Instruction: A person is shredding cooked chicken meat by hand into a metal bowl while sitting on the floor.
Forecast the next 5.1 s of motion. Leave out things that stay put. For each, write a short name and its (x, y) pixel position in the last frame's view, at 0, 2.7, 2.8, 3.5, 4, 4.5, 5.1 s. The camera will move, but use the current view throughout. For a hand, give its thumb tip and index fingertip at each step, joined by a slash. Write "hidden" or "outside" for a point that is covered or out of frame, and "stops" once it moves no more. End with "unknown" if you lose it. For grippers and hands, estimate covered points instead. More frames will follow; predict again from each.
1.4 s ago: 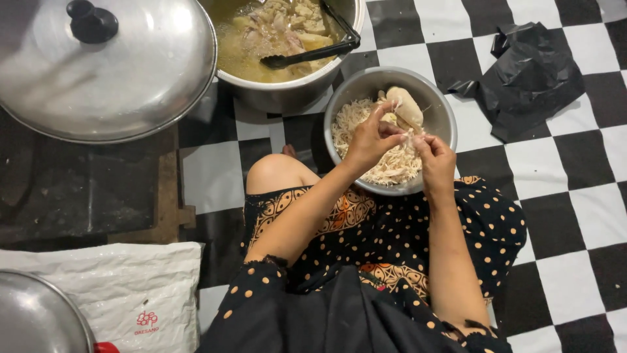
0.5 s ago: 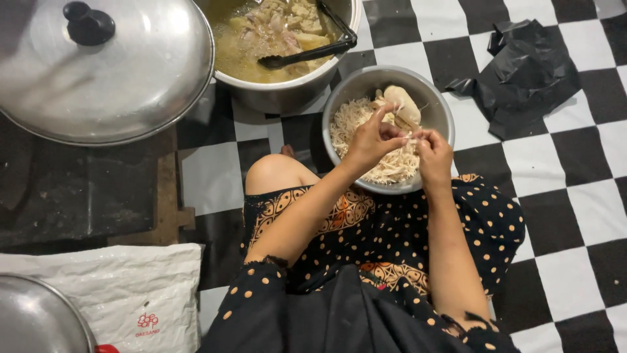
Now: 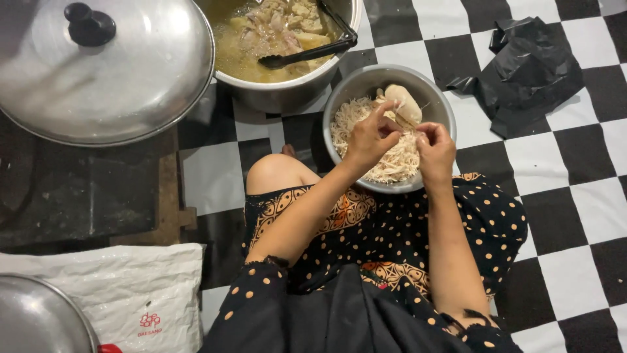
small piece of cooked chicken: (411, 132) hidden hidden (409, 157) (409, 146) (409, 142) (403, 147)
left hand: (398, 139)/(399, 105) (404, 160)/(409, 154) (406, 163)/(404, 163) (405, 165)/(402, 157) (404, 153)/(405, 142) (401, 147)/(409, 129) (400, 152)/(402, 122)
right hand: (418, 140)/(419, 130) (540, 296)/(530, 279) (541, 182)/(540, 176) (414, 162)/(417, 152) (422, 154)/(422, 148) (416, 150)/(421, 140) (412, 154)/(425, 134)

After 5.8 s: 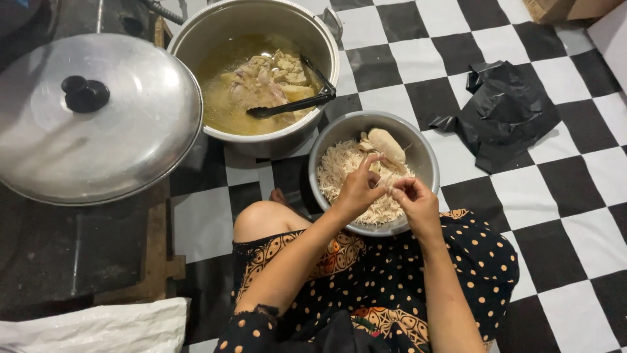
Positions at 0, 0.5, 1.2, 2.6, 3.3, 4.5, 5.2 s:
left hand: (386, 189)/(383, 157) (384, 194)/(385, 160) (385, 190)/(378, 151) (379, 183)/(379, 146) (383, 185)/(383, 151) (388, 188)/(381, 152) (384, 189)/(374, 146)
right hand: (392, 193)/(393, 185) (388, 194)/(392, 186) (387, 192)/(391, 181) (402, 183)/(396, 178) (397, 185)/(399, 183) (391, 188)/(393, 180) (399, 188)/(398, 184)

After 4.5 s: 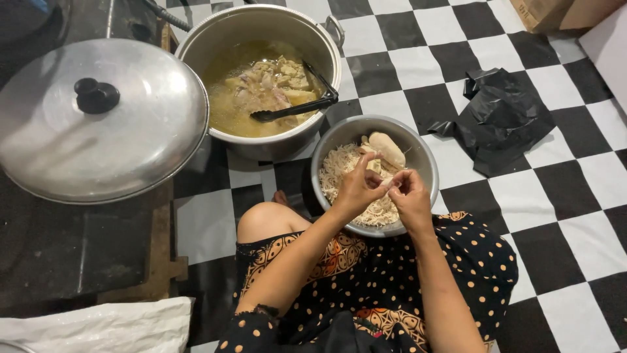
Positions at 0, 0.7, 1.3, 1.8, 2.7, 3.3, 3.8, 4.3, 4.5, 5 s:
small piece of cooked chicken: (389, 183) (389, 182) (387, 185) (385, 185) (377, 174) (388, 189) (387, 181) (385, 172) (369, 161) (369, 165)
left hand: (387, 190)/(380, 155) (383, 191)/(373, 149) (383, 190)/(376, 150) (383, 189)/(372, 148) (376, 177)/(368, 151) (389, 197)/(381, 162) (382, 185)/(378, 149) (380, 177)/(370, 136) (370, 163)/(354, 132) (367, 176)/(371, 157)
right hand: (390, 191)/(392, 182) (398, 191)/(396, 187) (387, 193)/(392, 184) (386, 194)/(389, 186) (393, 193)/(401, 181) (390, 191)/(404, 171) (390, 187)/(404, 167) (386, 178)/(400, 148) (397, 181)/(403, 161) (396, 186)/(395, 181)

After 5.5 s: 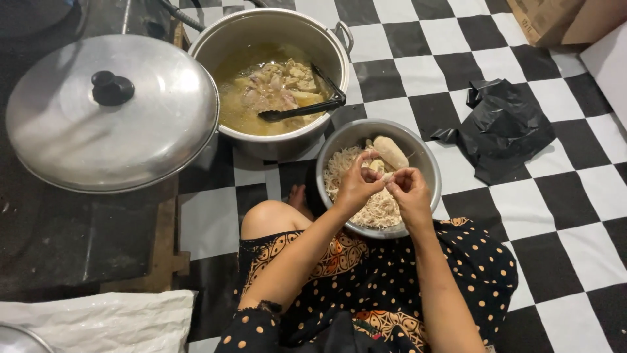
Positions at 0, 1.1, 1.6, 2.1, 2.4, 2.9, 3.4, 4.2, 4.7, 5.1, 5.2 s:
small piece of cooked chicken: (387, 178) (392, 181) (392, 182) (393, 183) (389, 184) (390, 183) (388, 187) (394, 174) (377, 167) (401, 176) (403, 179)
left hand: (386, 183)/(376, 154) (391, 185)/(381, 151) (392, 185)/(383, 152) (393, 188)/(383, 152) (389, 186)/(378, 151) (386, 189)/(382, 155) (386, 191)/(386, 164) (388, 177)/(388, 154) (373, 170)/(374, 144) (390, 195)/(400, 181) (395, 192)/(406, 184)
right hand: (386, 187)/(395, 176) (395, 184)/(400, 175) (396, 187)/(396, 176) (393, 187)/(397, 177) (389, 189)/(392, 184) (390, 192)/(391, 181) (388, 192)/(392, 180) (405, 182)/(406, 174) (407, 179)/(408, 169) (413, 180)/(405, 174) (407, 187)/(399, 176)

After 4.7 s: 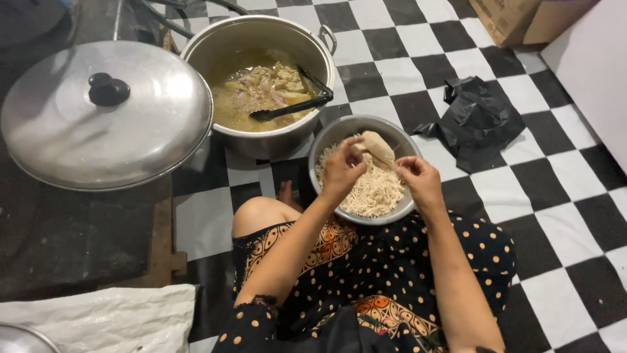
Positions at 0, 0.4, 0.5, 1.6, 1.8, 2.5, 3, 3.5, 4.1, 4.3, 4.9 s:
small piece of cooked chicken: (367, 162) (391, 172) (393, 175) hidden hidden hidden hidden (373, 167) (384, 170) (384, 168) (383, 176)
left hand: (364, 165)/(363, 139) (382, 191)/(390, 177) (386, 188)/(396, 179) (371, 170)/(364, 154) (373, 172)/(367, 154) (361, 165)/(356, 150) (357, 170)/(354, 155) (375, 171)/(373, 161) (383, 176)/(384, 164) (384, 173)/(383, 152) (363, 182)/(364, 171)
right hand: (396, 173)/(397, 163) (403, 175)/(395, 169) (397, 183)/(389, 173) (401, 180)/(392, 181) (390, 172)/(380, 173) (414, 162)/(414, 152) (372, 159)/(372, 159) (375, 174)/(375, 171) (385, 176)/(382, 171) (387, 173)/(382, 166) (395, 176)/(392, 169)

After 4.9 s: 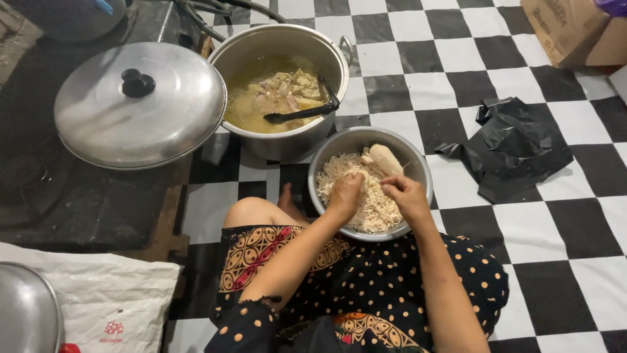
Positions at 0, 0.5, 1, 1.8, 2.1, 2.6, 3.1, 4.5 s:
left hand: (360, 194)/(362, 183) (375, 200)/(374, 192) (377, 196)/(377, 184) (376, 188)/(371, 175) (380, 193)/(372, 172) (378, 192)/(370, 169) (379, 192)/(371, 163) (376, 198)/(369, 161)

